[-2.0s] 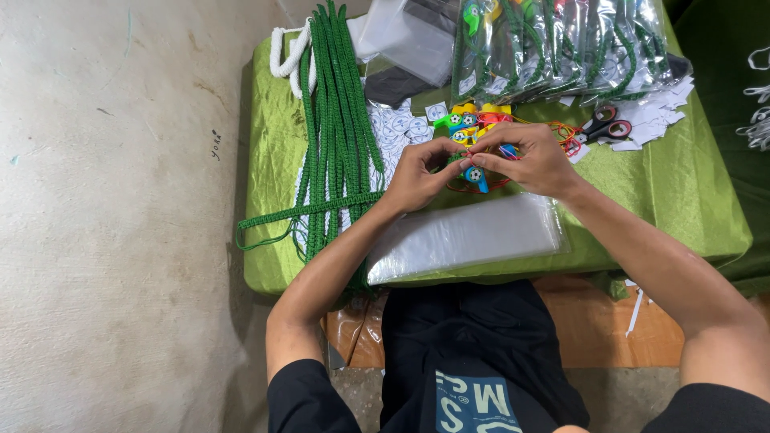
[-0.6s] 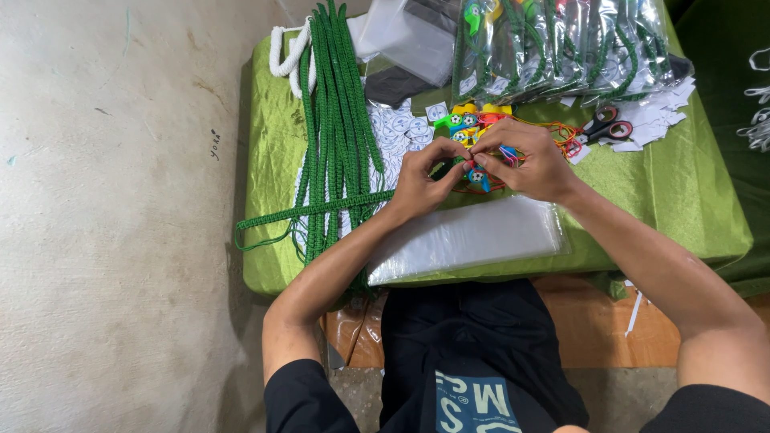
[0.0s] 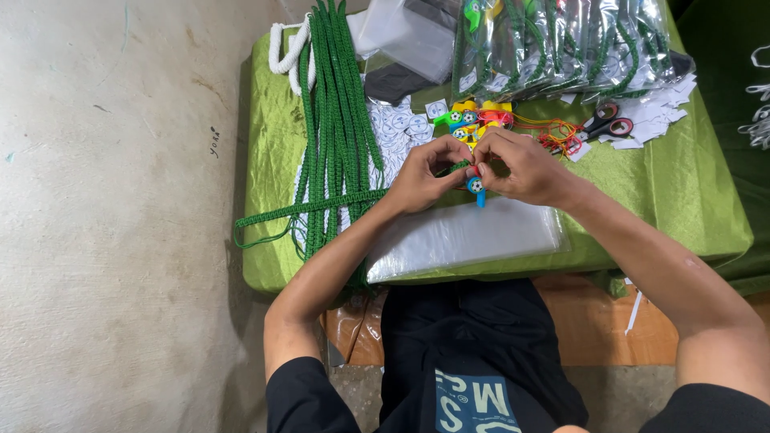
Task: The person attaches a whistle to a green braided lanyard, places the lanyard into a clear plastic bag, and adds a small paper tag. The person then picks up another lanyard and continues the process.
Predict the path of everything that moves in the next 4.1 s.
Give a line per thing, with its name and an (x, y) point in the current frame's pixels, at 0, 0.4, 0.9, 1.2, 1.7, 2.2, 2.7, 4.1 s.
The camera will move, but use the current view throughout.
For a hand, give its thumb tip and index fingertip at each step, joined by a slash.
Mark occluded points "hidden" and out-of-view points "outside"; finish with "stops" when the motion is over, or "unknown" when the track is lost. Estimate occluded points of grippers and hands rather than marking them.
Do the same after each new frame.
green braided lanyard: (359, 197) (363, 198) (365, 196) (420, 151) (457, 103) (434, 65) (438, 77) (444, 69)
blue soccer-ball whistle with red string: (476, 189) (485, 200) (489, 170) (530, 112) (638, 75) (600, 113) hidden (483, 170)
left hand: (473, 172)/(474, 160) (481, 185)/(482, 172) (479, 165)/(481, 142) (455, 148)/(452, 139) (408, 123)/(407, 132) (377, 82)/(386, 87) (384, 89)/(380, 60) (429, 52)/(442, 27)
right hand: (479, 164)/(481, 167) (490, 147)/(494, 148) (511, 128)/(512, 130) (574, 87)/(574, 74) (692, 28)/(682, 21) (586, 78)/(574, 67) (587, 87)/(580, 66) (460, 115)/(460, 113)

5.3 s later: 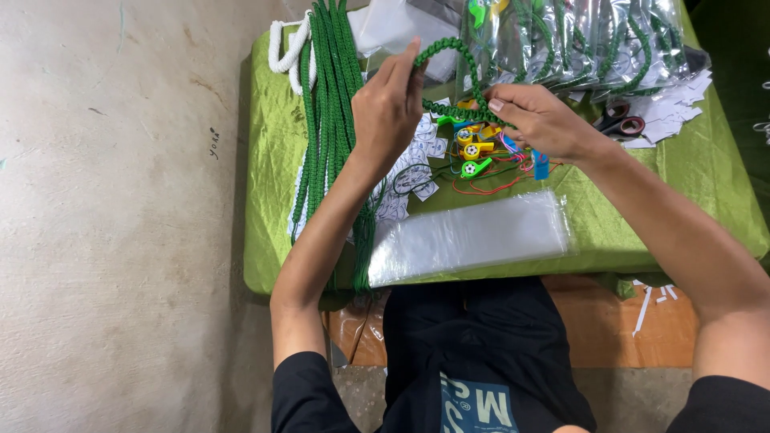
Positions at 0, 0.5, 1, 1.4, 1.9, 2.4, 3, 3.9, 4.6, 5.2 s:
green braided lanyard: (455, 87) (473, 94) (470, 104) (480, 89) (465, 93) (467, 90) (468, 121) (470, 185) (482, 188) (482, 188)
blue soccer-ball whistle with red string: (540, 165) (531, 163) (533, 164) (542, 158) (555, 155) (530, 171) hidden hidden (587, 177) (587, 177)
clear plastic bag: hidden hidden hidden hidden hidden hidden hidden hidden (479, 242) (494, 250)
left hand: (420, 65)/(414, 39) (468, 124)/(460, 112) (466, 128)/(454, 130) (454, 97)/(461, 108) (413, 77)/(428, 43) (429, 76)/(427, 25) (425, 105)/(427, 109) (439, 202)/(437, 174) (457, 281)/(458, 257) (417, 255)/(421, 243)
right hand: (493, 106)/(480, 114) (493, 104)/(490, 117) (494, 110)/(482, 113) (509, 90)/(487, 100) (510, 119)/(525, 141) (506, 126)/(484, 130) (524, 125)/(506, 124) (516, 180)/(509, 168) (540, 279)/(529, 254) (593, 235)/(601, 232)

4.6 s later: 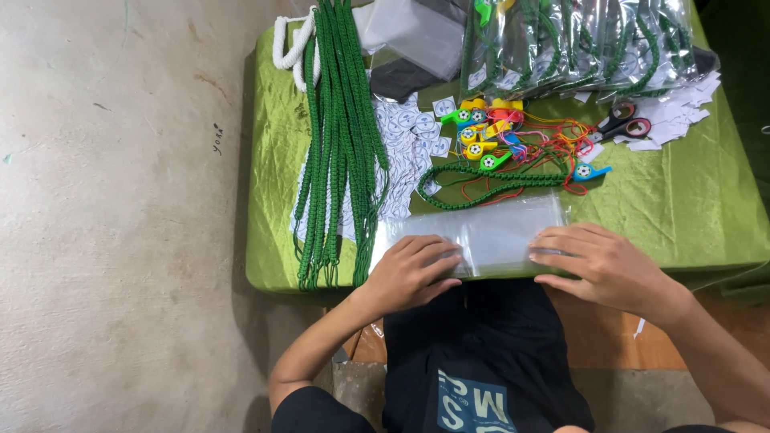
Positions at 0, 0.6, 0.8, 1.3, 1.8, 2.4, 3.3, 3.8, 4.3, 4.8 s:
green braided lanyard: (484, 184) (484, 184) (484, 184) (484, 184) (484, 184) (484, 184) (484, 179) (502, 146) (501, 160) (496, 172)
blue soccer-ball whistle with red string: (587, 172) (587, 172) (587, 172) (587, 172) (587, 172) (587, 172) (587, 172) (592, 154) (595, 153) (586, 160)
clear plastic bag: (481, 241) (496, 249) (496, 241) (488, 240) (494, 254) (440, 269) (444, 228) (445, 234) (446, 239) (450, 249)
left hand: (458, 279)/(459, 255) (418, 253)/(423, 241) (397, 237)/(393, 228) (376, 226)/(382, 218) (392, 246)/(399, 240) (445, 241)/(444, 206) (428, 214)/(433, 211) (440, 226)/(439, 218) (445, 235)/(444, 222) (451, 243)/(449, 231)
right hand: (542, 280)/(531, 254) (597, 236)/(604, 233) (617, 214)/(616, 209) (600, 210)/(595, 208) (595, 235)/(588, 197) (468, 258)/(458, 256) (513, 185)/(506, 166) (547, 134)/(540, 120) (553, 134)/(546, 126) (544, 143)/(535, 138)

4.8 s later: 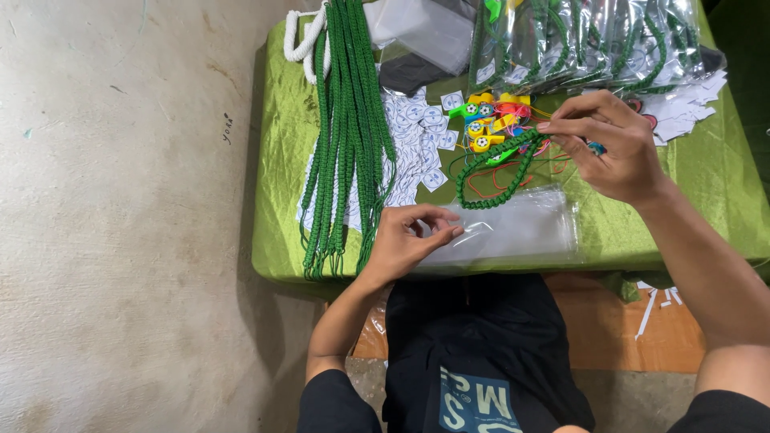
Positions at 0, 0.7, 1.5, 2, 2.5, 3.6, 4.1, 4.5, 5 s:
green braided lanyard: (505, 164) (506, 165) (509, 169) (498, 190) (480, 209) (465, 233) (468, 233) (470, 236) (470, 243)
blue soccer-ball whistle with red string: (597, 148) (595, 149) (599, 149) (582, 163) hidden (483, 179) (490, 174) (490, 176) (478, 187)
clear plastic bag: (457, 238) (455, 238) (452, 241) (458, 238) (475, 244) (471, 264) (469, 262) (473, 260) (474, 255)
left hand: (458, 233)/(457, 221) (457, 237)/(453, 224) (455, 223)/(454, 222) (464, 225)/(465, 219) (484, 250)/(487, 197) (490, 227)/(489, 194) (494, 224)/(493, 201) (487, 210)/(491, 196) (487, 210)/(484, 198)
right hand: (554, 136)/(545, 131) (554, 138)/(546, 132) (559, 138)/(548, 134) (548, 161)/(523, 157) (495, 191)/(480, 156) (480, 171)/(481, 149) (477, 156)/(485, 141) (477, 158)/(482, 145) (473, 183)/(474, 169)

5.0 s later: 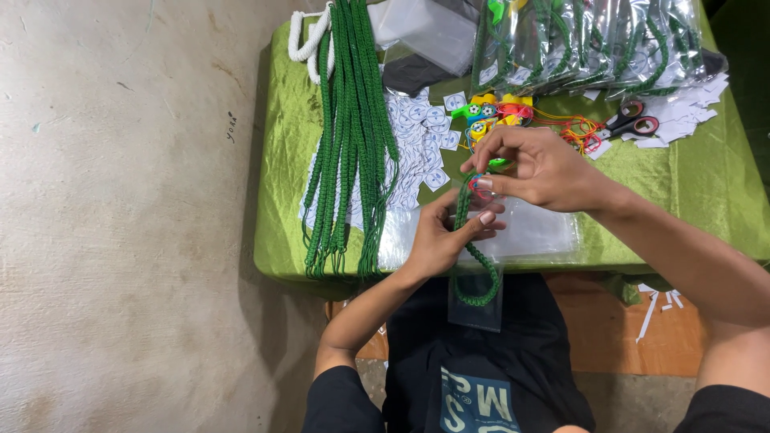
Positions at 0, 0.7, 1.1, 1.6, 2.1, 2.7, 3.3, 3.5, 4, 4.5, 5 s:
green braided lanyard: (474, 245) (464, 265) (465, 267) (470, 270) (472, 262) (471, 260) (478, 260) (482, 257) (479, 256) stops
blue soccer-ball whistle with red string: (484, 189) (484, 200) (486, 205) (484, 211) (479, 201) (481, 199) (495, 197) (501, 205) (495, 202) (487, 201) (484, 203)
clear plastic bag: (478, 257) (470, 259) (471, 260) (477, 260) (479, 256) (479, 255) (487, 253) (492, 251) (491, 249) stops
left hand: (491, 213)/(487, 200) (494, 218)/(491, 206) (494, 223)/(495, 202) (483, 229)/(488, 198) (484, 221)/(485, 191) (487, 227)/(487, 192) (486, 228)/(495, 187) (486, 231)/(489, 201) (483, 231)/(486, 185) stops
right hand: (478, 185)/(479, 172) (495, 210)/(481, 193) (497, 200)/(487, 193) (509, 238)/(491, 209) (515, 236)/(502, 208) (515, 223)/(494, 224) (521, 213)/(525, 210) (527, 213)/(527, 208) (515, 226)/(522, 214) (518, 225)/(485, 192) (515, 222)/(498, 208)

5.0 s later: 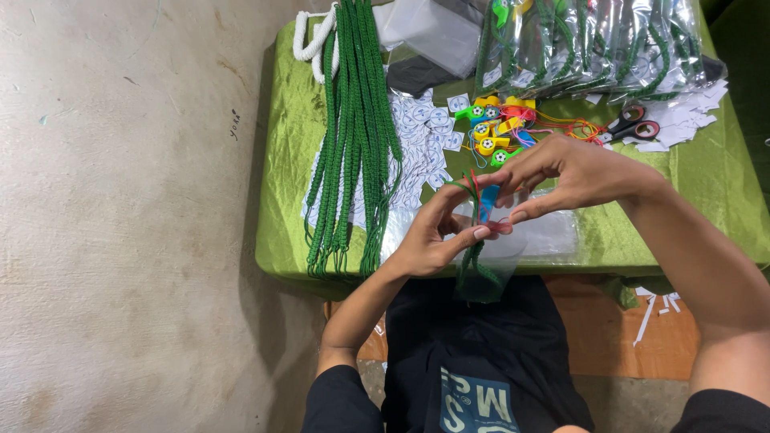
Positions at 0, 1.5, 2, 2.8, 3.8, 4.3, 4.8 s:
green braided lanyard: (476, 255) (469, 234) (469, 242) (474, 244) (475, 242) (487, 226) (485, 233)
blue soccer-ball whistle with red string: (487, 202) (497, 184) (497, 205) (486, 217) (477, 205) (508, 191) (506, 189)
clear plastic bag: (488, 247) (484, 225) (483, 228) (483, 228) (481, 221) (496, 192) (495, 199)
left hand: (486, 234)/(489, 185) (492, 231)/(502, 200) (492, 231)/(500, 196) (491, 235)/(499, 202) (490, 236)/(486, 180) (494, 250)/(496, 203) (501, 262)/(519, 210)
right hand: (518, 222)/(501, 207) (549, 122)/(535, 107) (519, 148)/(496, 135) (511, 172)/(493, 169) (494, 187)/(491, 184) (505, 147)/(525, 152) (538, 45)/(492, 69)

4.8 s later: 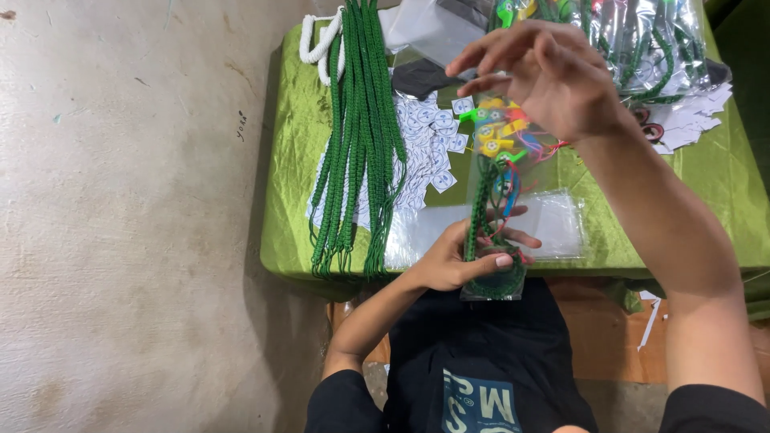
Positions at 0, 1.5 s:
green braided lanyard: (488, 235) (466, 237)
blue soccer-ball whistle with red string: (509, 191) (496, 203)
clear plastic bag: (498, 201) (483, 204)
left hand: (504, 264)/(523, 212) (468, 251)/(491, 218)
right hand: (540, 49)/(495, 73) (521, 109)/(516, 89)

